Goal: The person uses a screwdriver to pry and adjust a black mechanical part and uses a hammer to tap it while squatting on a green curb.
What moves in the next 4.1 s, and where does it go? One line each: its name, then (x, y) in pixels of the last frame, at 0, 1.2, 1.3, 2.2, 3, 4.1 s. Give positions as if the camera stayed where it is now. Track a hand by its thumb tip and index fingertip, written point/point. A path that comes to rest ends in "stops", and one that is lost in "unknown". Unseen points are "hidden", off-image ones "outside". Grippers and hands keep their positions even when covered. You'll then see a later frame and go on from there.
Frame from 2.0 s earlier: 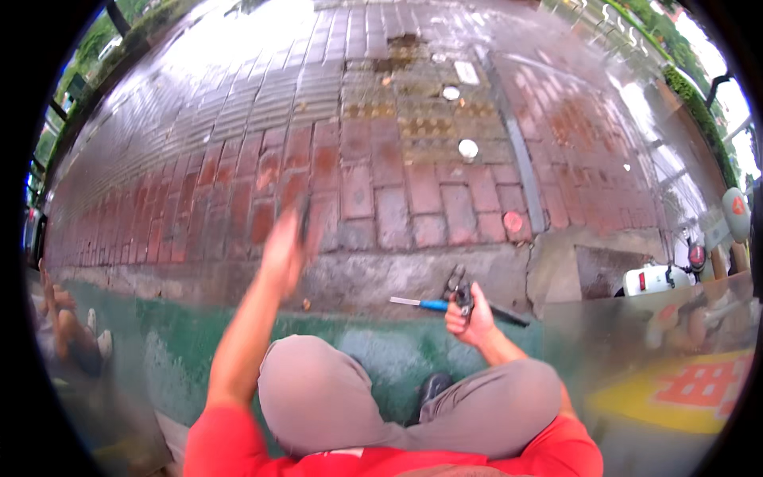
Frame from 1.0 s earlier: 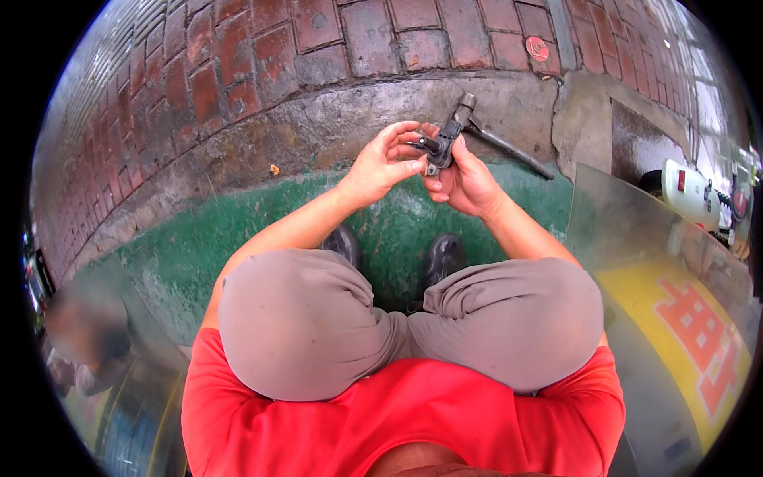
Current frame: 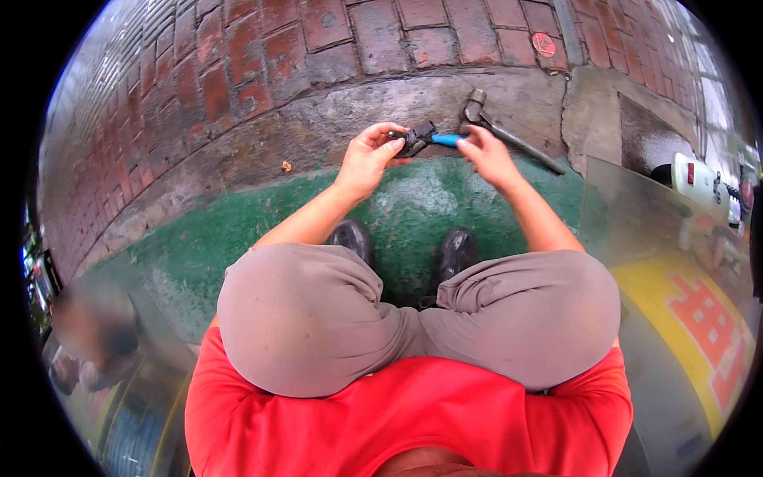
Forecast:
black mechanical part: (414, 142) (376, 138) (373, 139) (369, 124) (396, 128) (388, 131)
left hand: (399, 141)/(404, 130) (360, 139)/(361, 132) (359, 140)/(359, 134) (366, 133)/(362, 125) (387, 134)/(386, 125) (378, 143)/(369, 134)
right hand: (458, 144)/(466, 130) (448, 148)/(452, 137) (450, 147)/(452, 139) (459, 158)/(468, 155) (466, 163)/(471, 146) (462, 160)/(466, 143)

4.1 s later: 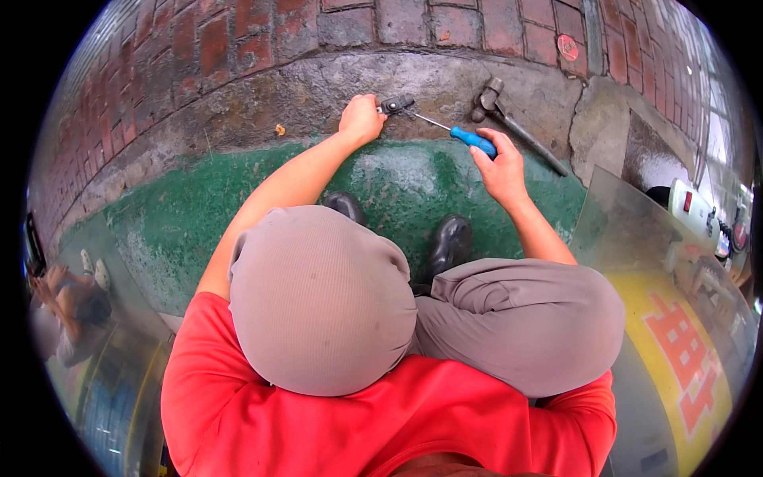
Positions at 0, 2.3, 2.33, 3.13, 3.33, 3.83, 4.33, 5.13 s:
black mechanical part: (397, 105) (416, 104) stops
blue-handled screwdriver: (454, 131) (374, 85) (374, 85) (398, 91) (397, 95) (398, 96) (385, 101) (376, 101)
ball-peen hammer: (514, 125) (506, 124) (506, 124) (492, 97) (496, 87) (457, 86) (447, 103) (429, 105)
left hand: (383, 117)/(375, 105) (389, 90)/(385, 79) (389, 91)/(386, 80) (411, 101)/(411, 88) (407, 105)/(409, 93) (406, 103)/(407, 91) (397, 109)/(400, 99) (387, 108)/(391, 98)
right hand: (474, 148)/(480, 132) (502, 131)/(510, 121) (502, 130)/(510, 121) (487, 122)/(500, 108) (492, 119)/(501, 90) (472, 129)/(480, 101) (451, 126)/(460, 117) (433, 124)/(442, 117)

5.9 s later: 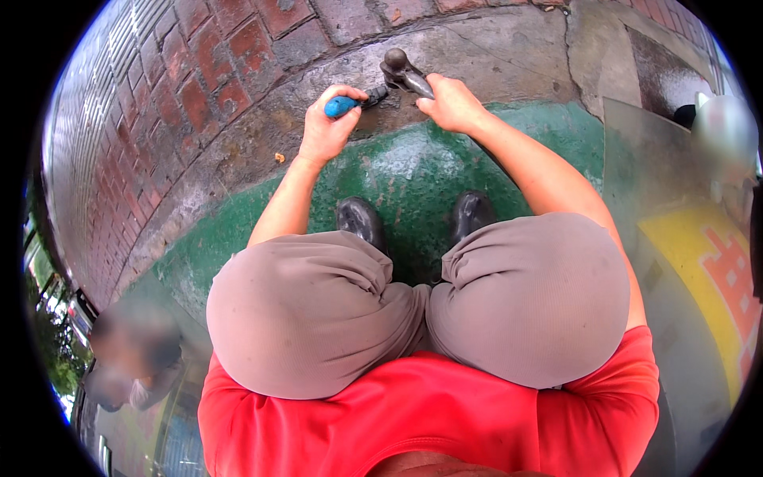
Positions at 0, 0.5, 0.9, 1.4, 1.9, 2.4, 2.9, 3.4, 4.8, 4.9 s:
ball-peen hammer: (416, 82) (408, 79) (406, 75) (407, 76) (406, 71) (406, 73) (398, 73) (380, 83) (386, 92) (406, 75)
right hand: (420, 101)/(431, 91) (412, 100)/(423, 89) (407, 96)/(419, 82) (407, 98)/(418, 82) (406, 96)/(417, 79) (406, 97)/(415, 77) (407, 101)/(412, 76) (404, 112)/(411, 85) (416, 109)/(419, 88) (424, 98)/(434, 77)

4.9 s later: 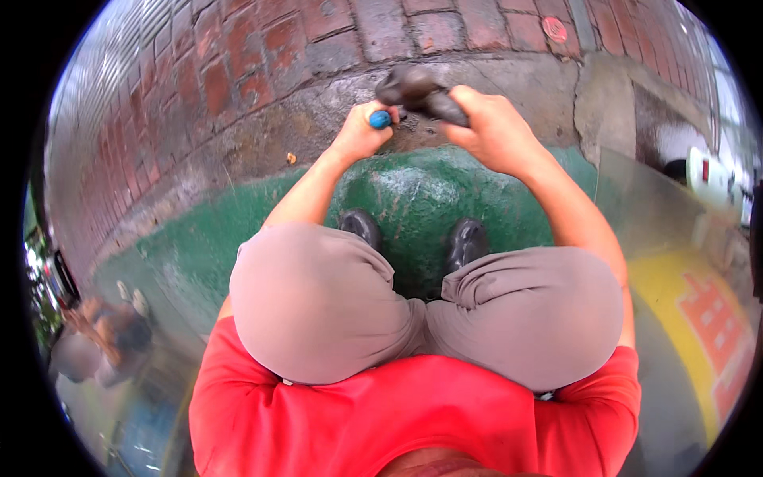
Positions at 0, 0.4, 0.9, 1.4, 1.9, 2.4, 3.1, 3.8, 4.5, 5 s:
black mechanical part: hidden hidden (388, 130) (358, 116) (349, 131) (347, 136) (366, 130) (371, 118) (377, 105) (377, 105)
blue-handled screwdriver: (380, 119) (384, 128) (420, 168) (423, 157) (416, 158) (408, 155) (441, 124) (418, 114) (336, 94) (344, 102)
ball-peen hammer: (441, 105) (490, 113) (497, 115) (497, 115) (497, 115) (497, 115) (497, 115) (497, 115) (497, 116) (478, 106)
left hand: (386, 131)/(394, 118) (390, 135)/(395, 126) (418, 165)/(425, 140) (339, 114)/(366, 117) (333, 116)/(349, 137) (332, 120)/(351, 141) (355, 110)/(368, 125) (384, 127)/(382, 98) (357, 90)/(344, 84) (362, 97)/(352, 91)
right hand: (448, 128)/(459, 110) (489, 118)/(491, 107) (419, 153)/(412, 162) (448, 198)/(431, 167) (427, 177)/(432, 169) (426, 169)/(429, 159) (456, 149)/(459, 125) (421, 121)/(429, 102) (500, 125)/(505, 114) (487, 124)/(496, 118)

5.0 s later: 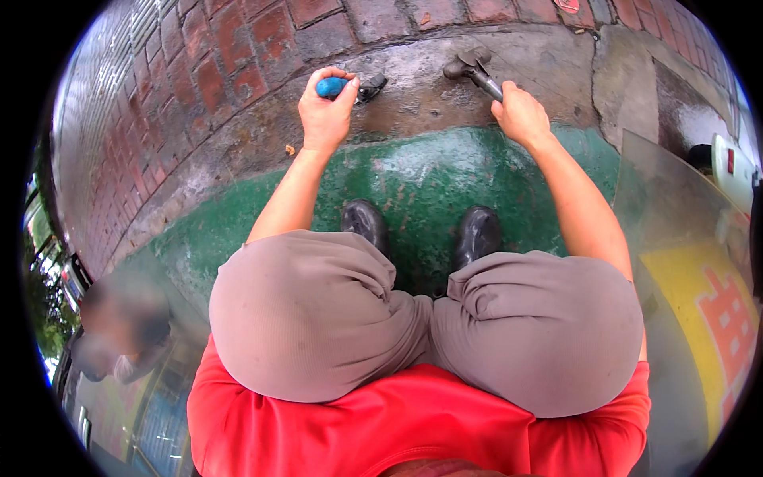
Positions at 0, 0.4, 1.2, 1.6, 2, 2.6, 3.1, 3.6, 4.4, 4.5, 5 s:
blue-handled screwdriver: (336, 87) (340, 88) (348, 95) (353, 82) (349, 85) (344, 88) (352, 82) (341, 82) (326, 75) (325, 75) (354, 102)
ball-peen hammer: (489, 85) (471, 83) (470, 81) (455, 81) (388, 88) (350, 79) (358, 64) (457, 63) (435, 112) (424, 110) (434, 109)
left hand: (356, 80)/(344, 75) (360, 82)/(348, 76) (355, 98)/(352, 86) (365, 88)/(364, 78) (376, 87)/(370, 70) (365, 91)/(363, 75) (375, 87)/(369, 71) (357, 84)/(356, 77) (319, 71)/(313, 64) (326, 74)/(319, 64) (367, 117)/(368, 104)
right hand: (499, 104)/(509, 98) (479, 106)/(492, 99) (475, 104)/(487, 99) (459, 111)/(475, 102) (398, 122)/(416, 97) (361, 125)/(389, 99) (373, 118)/(392, 96) (456, 91)/(480, 92) (419, 116)/(432, 129) (412, 116)/(422, 127) (421, 121)/(429, 130)

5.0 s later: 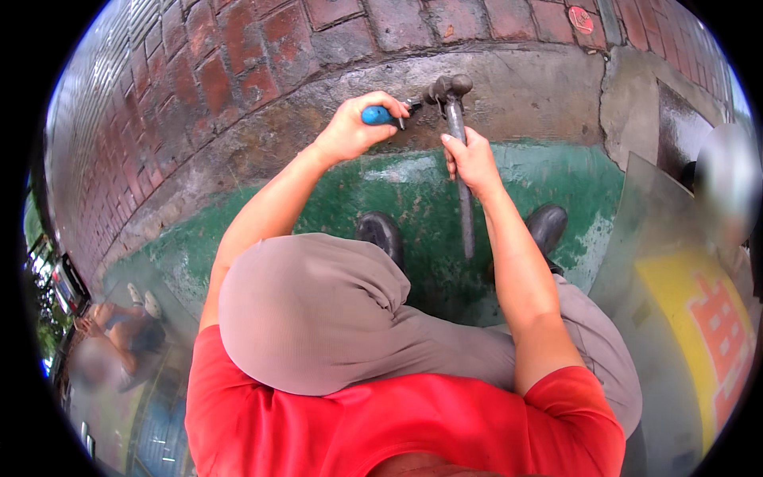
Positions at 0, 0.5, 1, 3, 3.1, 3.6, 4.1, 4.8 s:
black mechanical part: (409, 110) (409, 110) (409, 110) (409, 110) (385, 87) (382, 102) (374, 105) (374, 105)
blue-handled screwdriver: (380, 116) (385, 121) (370, 98) (346, 72) (359, 73) (357, 105) (314, 93) (337, 94)
ball-peen hammer: (457, 126) (436, 120) (445, 127) (465, 110) stops
left hand: (393, 132)/(395, 119) (395, 136)/(398, 125) (376, 113)/(377, 96) (364, 72)/(365, 51) (381, 79)/(387, 55) (375, 103)/(371, 84) (315, 68)/(312, 69) (360, 97)/(349, 87)
right hand: (442, 137)/(449, 146) (422, 127)/(428, 133) (430, 138)/(435, 148) (460, 125)/(476, 123) stops

